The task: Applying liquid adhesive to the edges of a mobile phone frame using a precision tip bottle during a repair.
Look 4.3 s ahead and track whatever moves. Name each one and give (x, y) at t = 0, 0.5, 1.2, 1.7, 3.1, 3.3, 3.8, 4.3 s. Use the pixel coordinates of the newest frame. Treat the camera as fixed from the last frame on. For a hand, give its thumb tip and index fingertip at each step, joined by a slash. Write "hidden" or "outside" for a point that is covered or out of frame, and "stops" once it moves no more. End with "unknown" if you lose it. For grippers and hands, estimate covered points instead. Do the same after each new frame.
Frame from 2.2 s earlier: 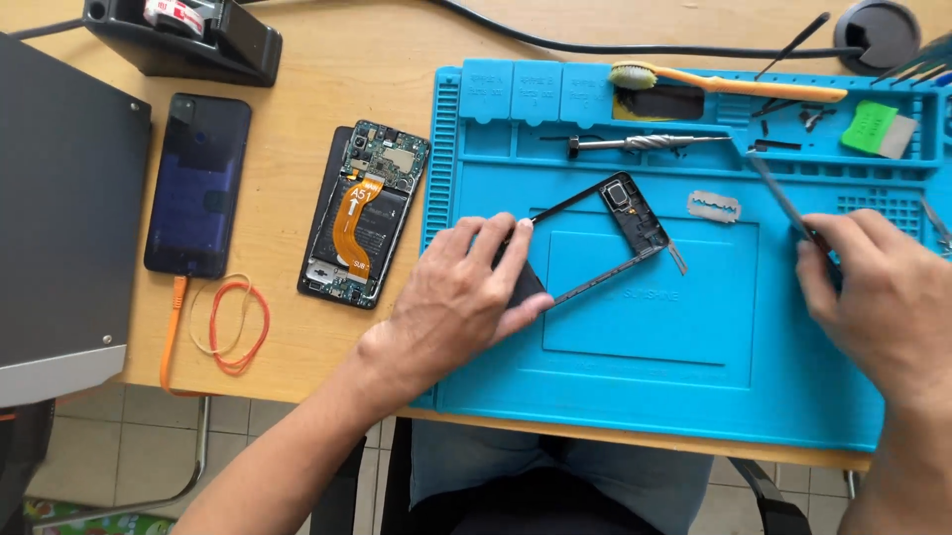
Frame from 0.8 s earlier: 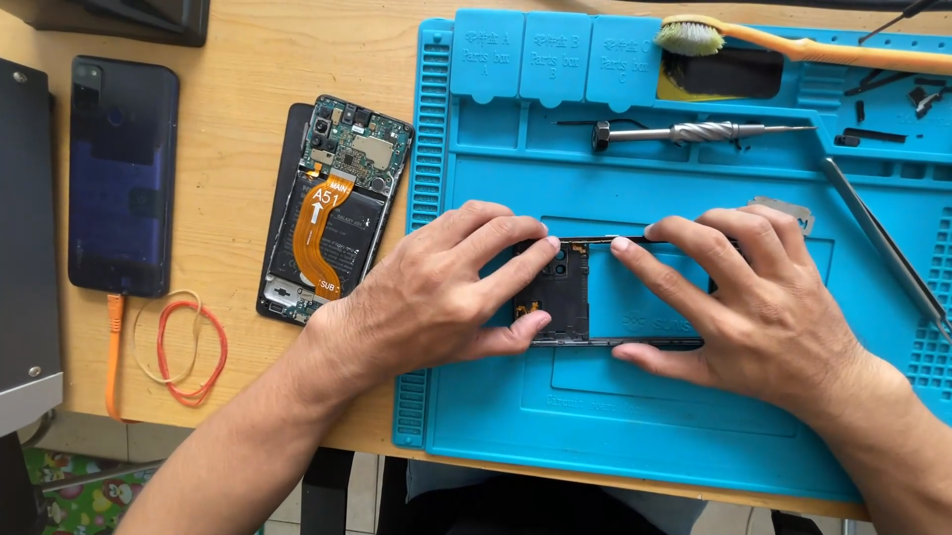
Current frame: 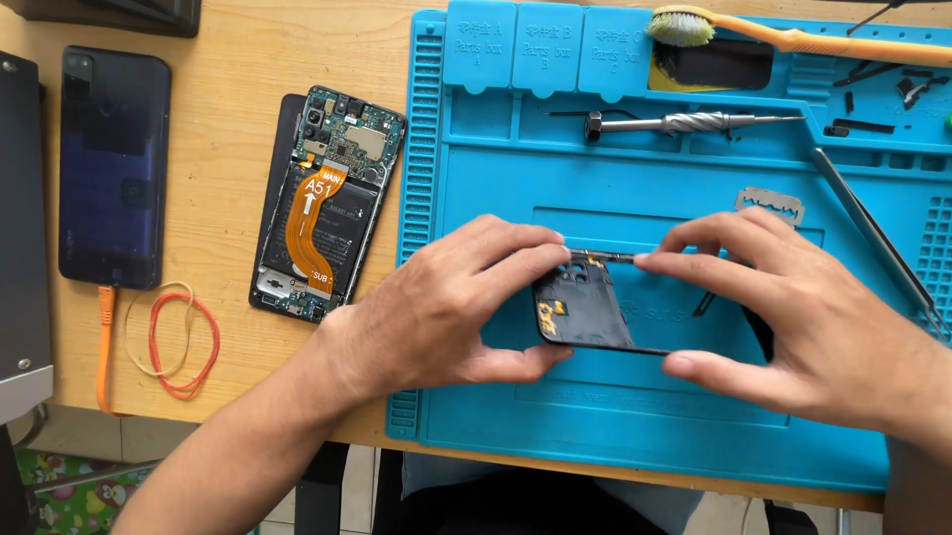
black phone frame: (652, 305) (666, 333) (642, 331) (631, 331) (622, 324) stops
left hand: (568, 351)/(568, 254) (576, 341)/(583, 285) (558, 297)/(580, 279) (531, 418)/(577, 278) (597, 259)/(571, 279) (601, 268)/(574, 281) (599, 275)/(577, 280) (581, 249)/(579, 270)
right hand: (672, 368)/(637, 263) (694, 393)/(646, 290) (628, 404)/(627, 280) (607, 396)/(615, 287) (597, 390)/(611, 286) stops

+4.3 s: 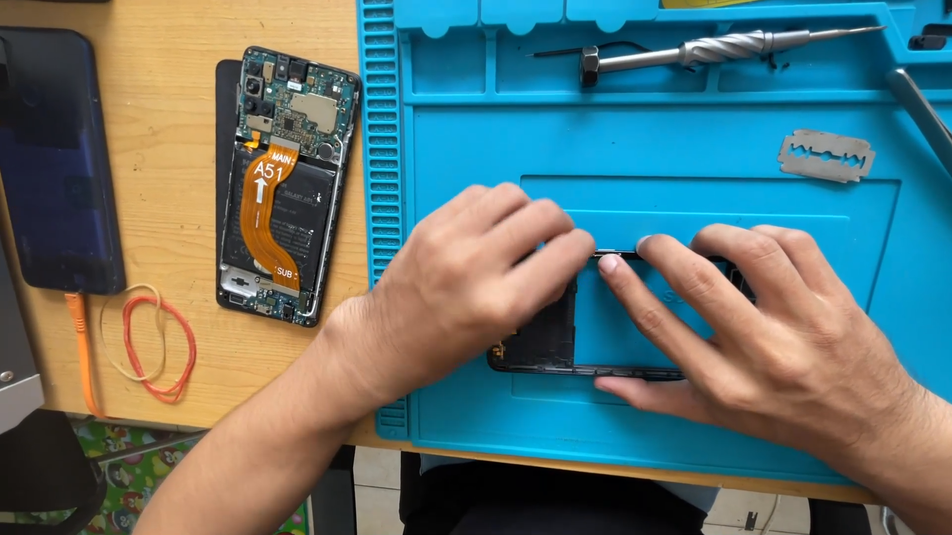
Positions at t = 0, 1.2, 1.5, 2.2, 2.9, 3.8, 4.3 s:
black phone frame: (622, 314) (618, 315) (618, 315) (611, 307) outside outside outside
left hand: (565, 227)/(565, 253) (568, 226)/(540, 259) (582, 234)/(555, 247) (567, 248)/(555, 260) outside outside outside
right hand: (595, 386)/(614, 264) (592, 383)/(615, 259) (593, 381)/(615, 261) (587, 387)/(610, 266) outside outside outside

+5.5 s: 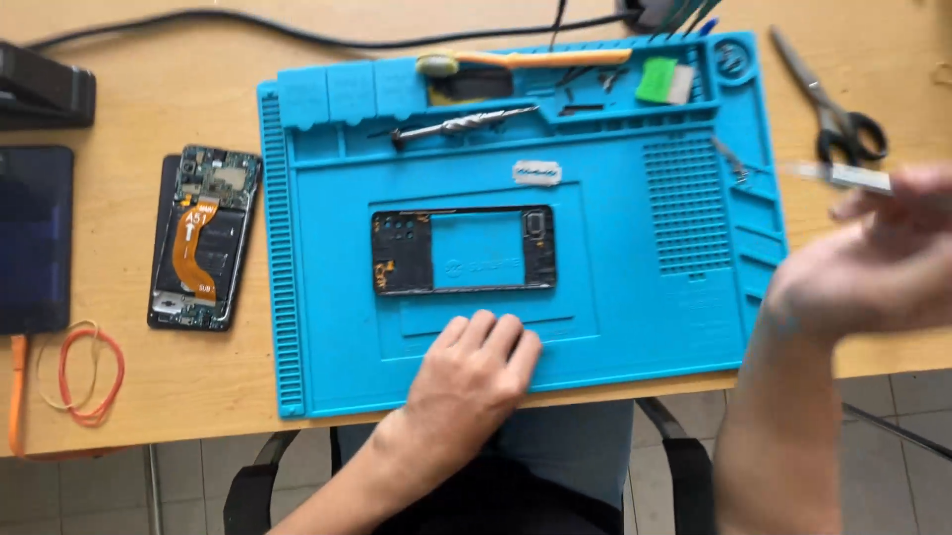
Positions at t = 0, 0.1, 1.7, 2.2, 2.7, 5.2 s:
black phone frame: (464, 250) (464, 250) (464, 250) (464, 250) (464, 250) (486, 262)
metal tweezers: (855, 178) (857, 283) hidden hidden outside hidden
left hand: (513, 330)/(521, 340) (549, 296)/(564, 303) (725, 121)/(780, 124) (739, 141)/(757, 150) (710, 117)/(738, 128) (434, 258)/(441, 197)
right hand: outside/(894, 202) outside/(939, 321) unknown

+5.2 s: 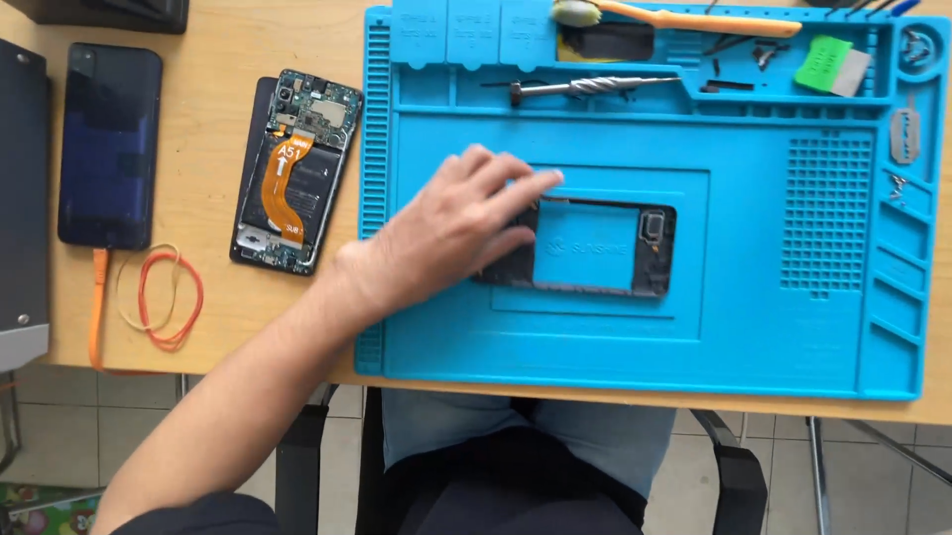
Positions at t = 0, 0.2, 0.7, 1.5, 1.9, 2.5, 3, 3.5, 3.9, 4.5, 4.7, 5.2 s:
black phone frame: (574, 245) (579, 270) (565, 266) (565, 269) (565, 268) (564, 268) (567, 270) (573, 272) (572, 259) (575, 268) stops
metal tweezers: hidden (806, 208) (651, 235) (655, 254) (634, 273) (645, 274) (640, 271) (635, 251) (693, 230) (668, 244) (667, 240) (643, 267)
left hand: (528, 235)/(556, 172) (531, 243)/(536, 216) (513, 192)/(513, 210) (513, 199)/(521, 209) (510, 199)/(520, 209) (514, 196)/(523, 211) (520, 202)/(520, 202) (520, 207)/(529, 219) (529, 210)/(541, 217) (530, 208)/(545, 207) stops

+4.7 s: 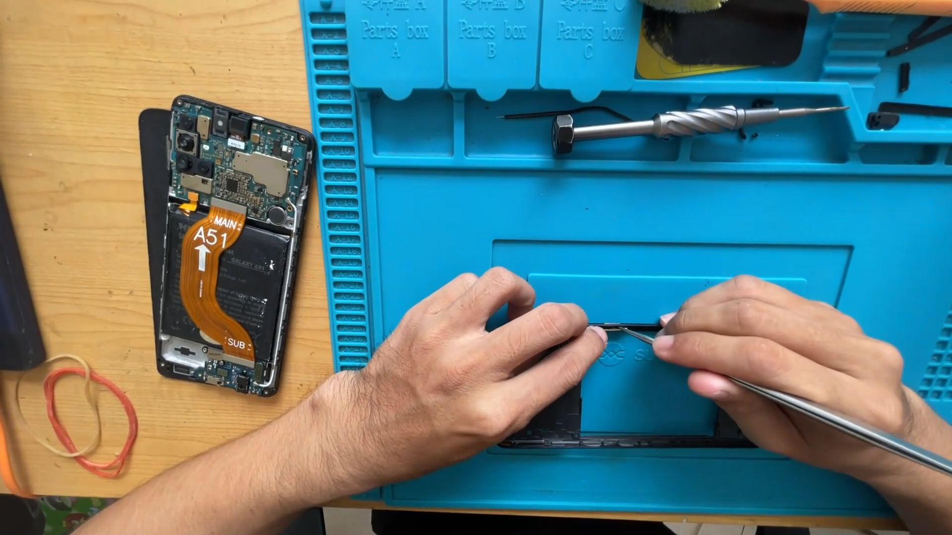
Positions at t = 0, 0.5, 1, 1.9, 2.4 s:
metal tweezers: (788, 401) (748, 443) (670, 446) (709, 440) (679, 384)
right hand: (691, 384)/(659, 348) (675, 424)/(655, 376) (633, 425)/(634, 404) (670, 442)/(661, 407) (655, 339)/(619, 337)

